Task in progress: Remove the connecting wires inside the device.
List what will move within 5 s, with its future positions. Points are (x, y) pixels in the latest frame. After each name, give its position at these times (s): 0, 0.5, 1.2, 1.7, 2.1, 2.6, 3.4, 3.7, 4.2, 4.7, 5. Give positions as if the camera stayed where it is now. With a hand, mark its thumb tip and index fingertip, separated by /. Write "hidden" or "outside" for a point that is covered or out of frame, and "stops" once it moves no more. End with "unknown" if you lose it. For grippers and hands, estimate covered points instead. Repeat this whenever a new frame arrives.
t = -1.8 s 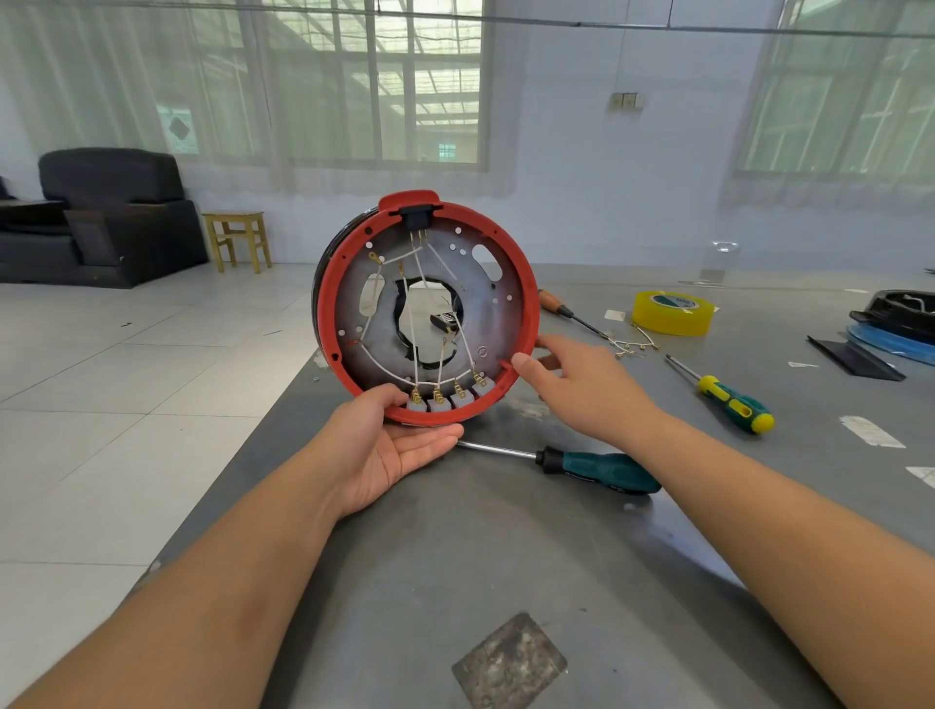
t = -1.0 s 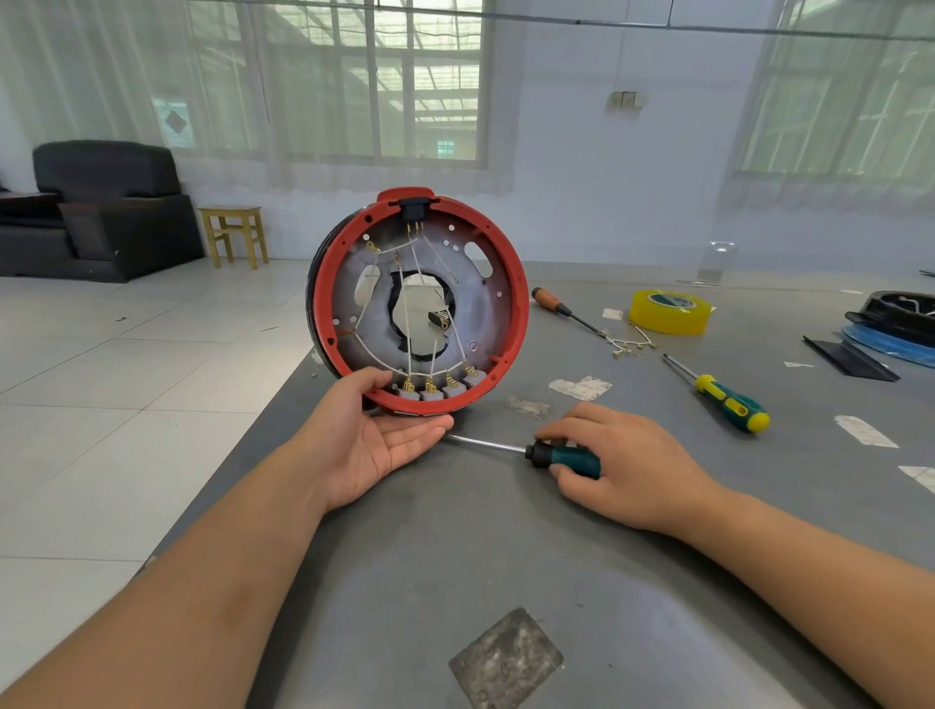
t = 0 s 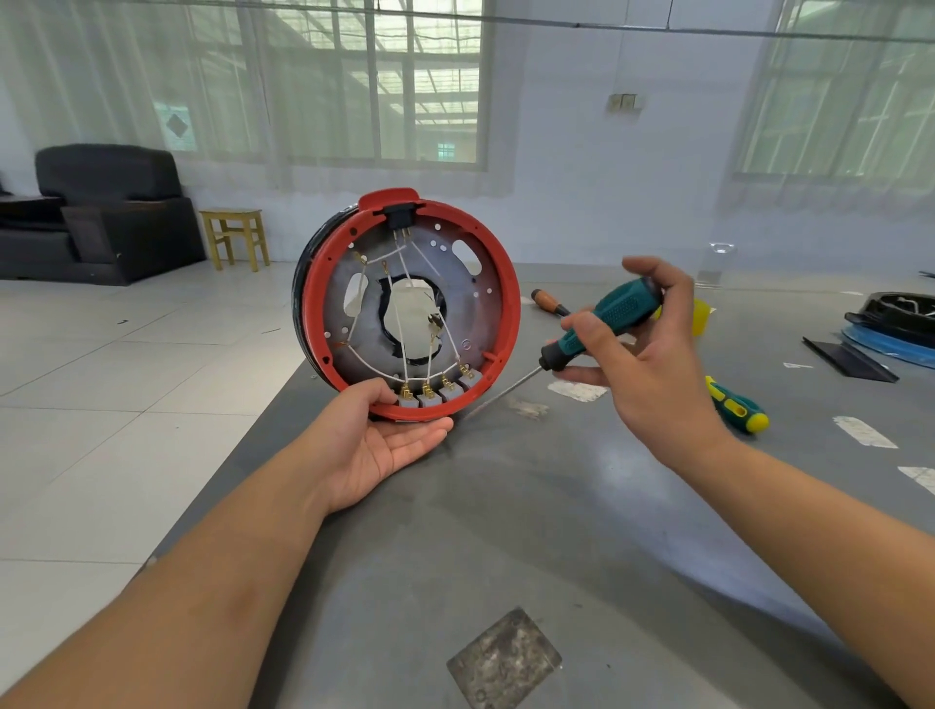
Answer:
large teal-handled screwdriver: (573, 344) (550, 269) (545, 275) (546, 272) (526, 283) (533, 319) (513, 386) (514, 374) (568, 339) (588, 384) (592, 398)
right hand: (577, 313)/(621, 262) (548, 238)/(588, 174) (538, 262)/(585, 175) (537, 258)/(586, 173) (514, 262)/(560, 185) (516, 319)/(583, 250) (509, 402)/(534, 355) (506, 388)/(548, 332) (574, 329)/(641, 274) (622, 380)/(635, 359) (620, 402)/(625, 382)

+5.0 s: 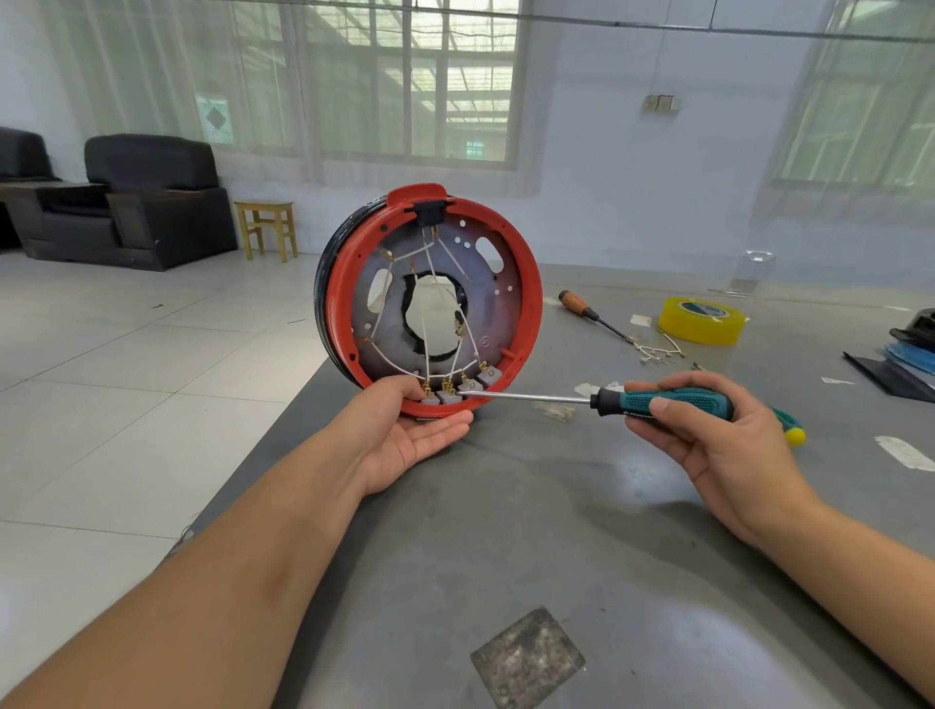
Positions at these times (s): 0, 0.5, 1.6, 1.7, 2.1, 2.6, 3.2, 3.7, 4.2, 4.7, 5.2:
round red and black appliance housing: (430, 301) (417, 299) (410, 295) (411, 296) (406, 294) (417, 298) (438, 302) (441, 302) (442, 304) (439, 303) (428, 299)
large teal-handled screwdriver: (624, 402) (616, 407) (613, 410) (616, 408) (639, 417) (591, 457) stops
short white connecting wire: (456, 357) (456, 357) (456, 357) (456, 357) (456, 357) (456, 357) (456, 357) (444, 358) (447, 360) (559, 353) (635, 349)
right hand: (653, 408)/(658, 388) (647, 419)/(646, 397) (643, 423)/(640, 403) (646, 419)/(645, 398) (673, 418)/(670, 399) (614, 470)/(610, 441) (506, 412)/(511, 402) (453, 376)/(457, 375) (446, 369)/(449, 371) (634, 333)/(626, 337) (640, 363)/(644, 365)

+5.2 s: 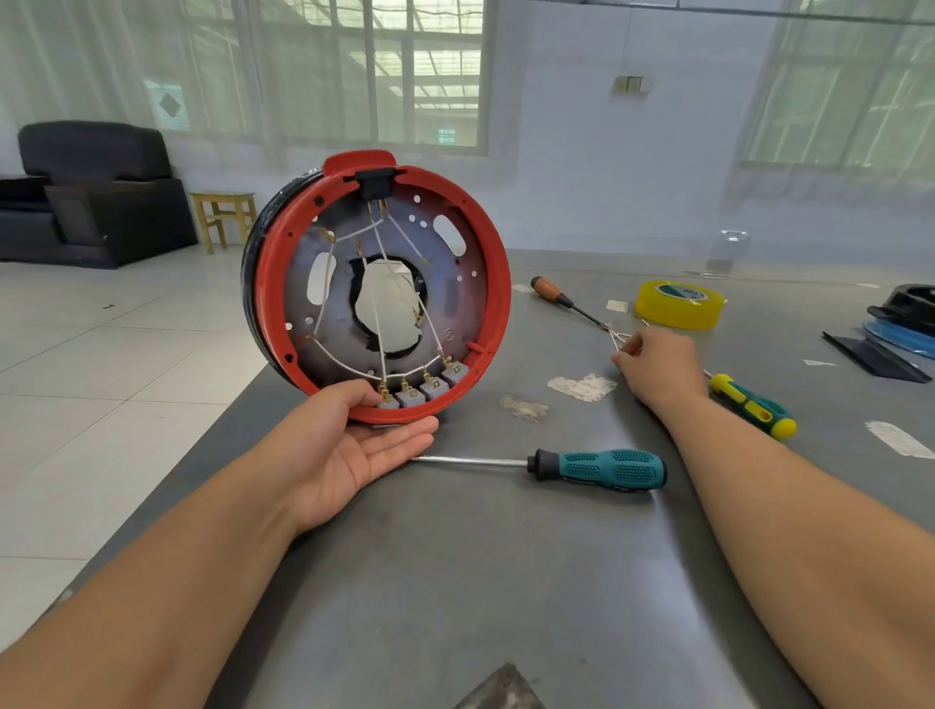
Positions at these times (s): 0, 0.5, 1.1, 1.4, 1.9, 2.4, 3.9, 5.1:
round red and black appliance housing: (378, 289) (380, 290) (381, 289) (381, 289) (377, 284) (398, 280) (395, 292) (384, 291)
large teal-handled screwdriver: (564, 466) (564, 466) (564, 466) (564, 466) (564, 466) (564, 466) (566, 468) (597, 366)
left hand: (389, 408)/(409, 405) (388, 408)/(414, 404) (390, 407)/(415, 404) (389, 407)/(415, 407) (388, 401)/(415, 397) (408, 386)/(431, 404) (389, 410)/(410, 409) (387, 408)/(406, 406)
right hand: (621, 353)/(625, 355) (630, 359)/(628, 356) (599, 367)/(611, 364) (605, 363)/(614, 351) (514, 310)/(513, 326) (493, 335)/(495, 339) (577, 488)/(567, 462) (631, 334)/(635, 335)

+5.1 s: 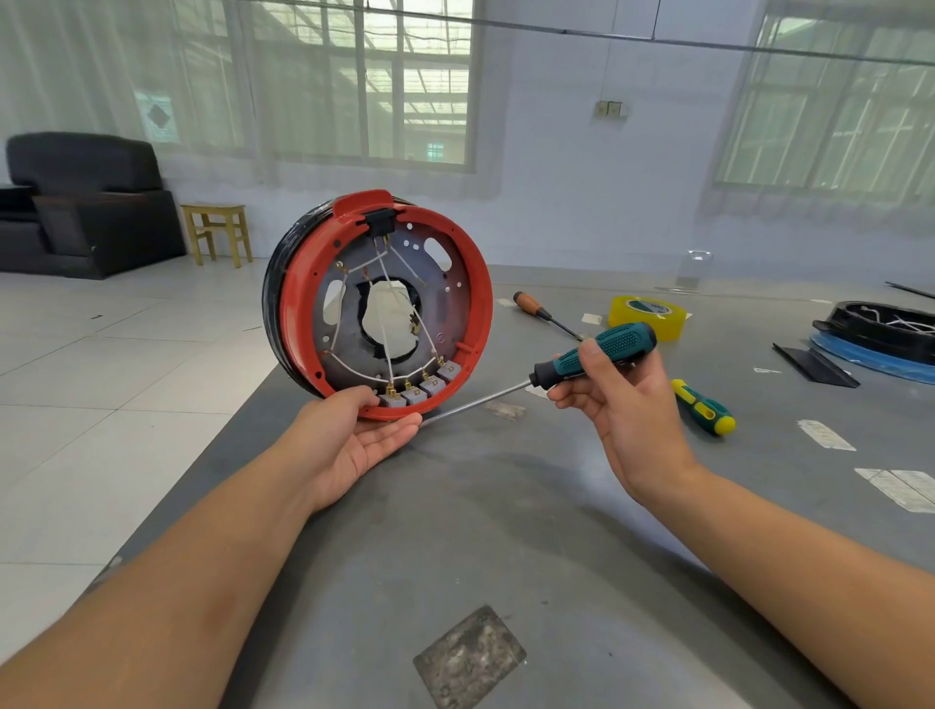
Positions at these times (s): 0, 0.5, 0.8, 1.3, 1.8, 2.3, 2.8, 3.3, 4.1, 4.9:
round red and black appliance housing: (378, 306) (374, 306) (382, 307) (393, 308) (404, 308) (416, 309) (422, 309) (413, 308) (396, 307) (388, 304)
large teal-handled screwdriver: (558, 368) (566, 350) (557, 353) (553, 354) (556, 351) (559, 349) (560, 348) (555, 361) (543, 378) (557, 379)
left hand: (381, 407)/(397, 406) (379, 406)/(395, 408) (383, 408)/(400, 410) (388, 412)/(400, 412) (391, 410)/(392, 403) (399, 404)/(374, 390) (405, 401)/(371, 379) (390, 406)/(365, 383) (377, 412)/(372, 399) (378, 411)/(388, 401)
right hand: (584, 342)/(589, 343) (594, 327)/(599, 329) (587, 331)/(590, 330) (578, 333)/(588, 332) (580, 324)/(592, 325) (585, 317)/(593, 320) (583, 316)/(595, 318) (563, 340)/(577, 338) (553, 358)/(573, 359) (575, 360)/(582, 363)

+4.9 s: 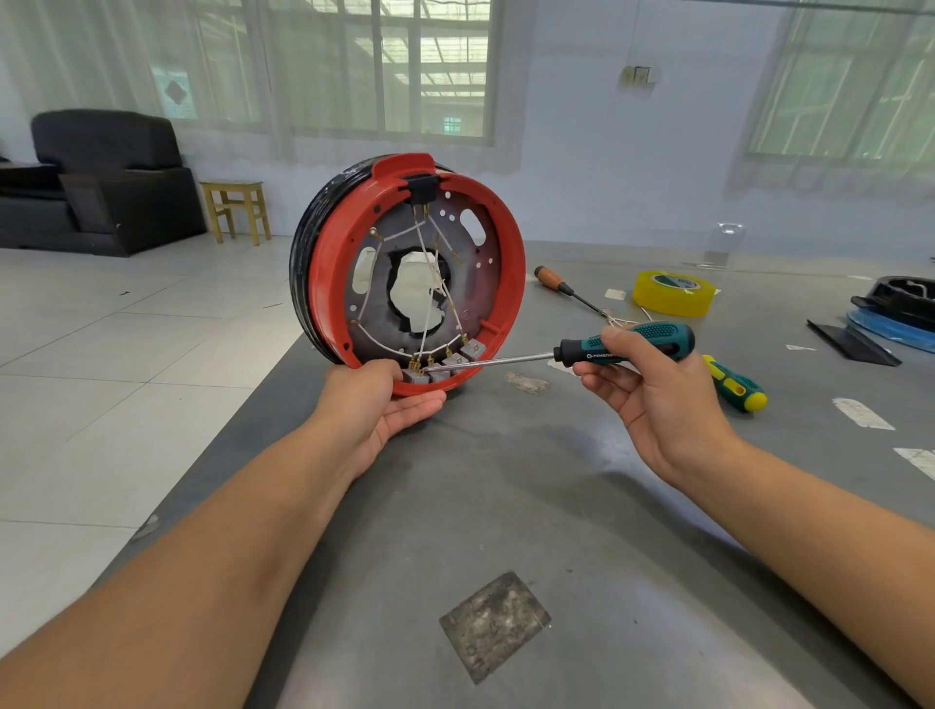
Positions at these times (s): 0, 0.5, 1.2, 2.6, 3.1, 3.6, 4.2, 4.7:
round red and black appliance housing: (409, 275) (381, 269) (354, 268) (374, 270) (409, 277) (413, 277) (425, 280) (419, 280)
large teal-handled screwdriver: (583, 351) (580, 359) (569, 361) (555, 419) stops
left hand: (400, 382)/(409, 373) (393, 378)/(412, 371) (390, 372)/(410, 365) (395, 374)/(415, 371) (408, 380)/(422, 378) (411, 382)/(428, 367) stops
right hand: (603, 331)/(609, 335) (597, 347)/(606, 351) (588, 359)/(591, 354) (570, 430)/(582, 409) (554, 412)/(561, 396) (421, 354)/(433, 353) (425, 355)/(432, 366) (421, 350)/(426, 358)

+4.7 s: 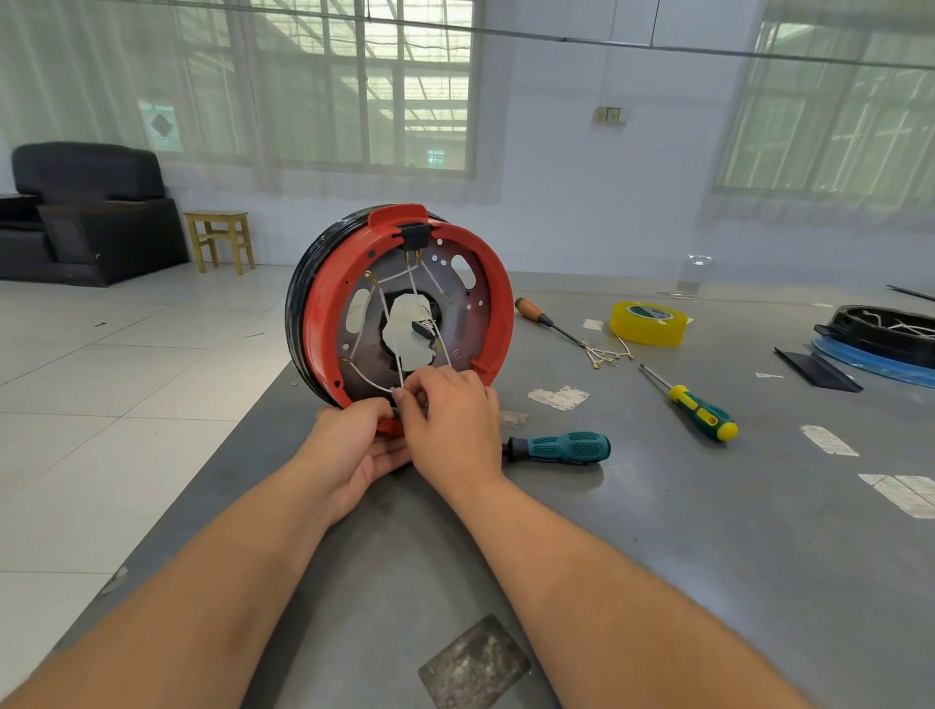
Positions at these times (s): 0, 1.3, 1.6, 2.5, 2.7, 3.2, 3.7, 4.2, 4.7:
round red and black appliance housing: (400, 319) (380, 313) (379, 313) (378, 314) (382, 314) (427, 309) (435, 297) (415, 302) (411, 306)
long white connecting wire: (399, 365) (580, 357) stops
left hand: (395, 419)/(408, 406) (389, 413)/(406, 412) (390, 414)/(406, 411) (389, 412)/(404, 410) (391, 409)/(405, 409) (395, 382)/(402, 398) (403, 358)/(404, 374) (425, 393)/(444, 404) (428, 408)/(438, 407)
right hand: (402, 387)/(407, 395) (598, 369)/(596, 375) (592, 368)/(593, 371) (570, 390)/(580, 375) (576, 370)/(580, 358) (501, 343)/(505, 333) (510, 357)/(505, 336) (482, 373)/(480, 357) (477, 374)/(471, 367)

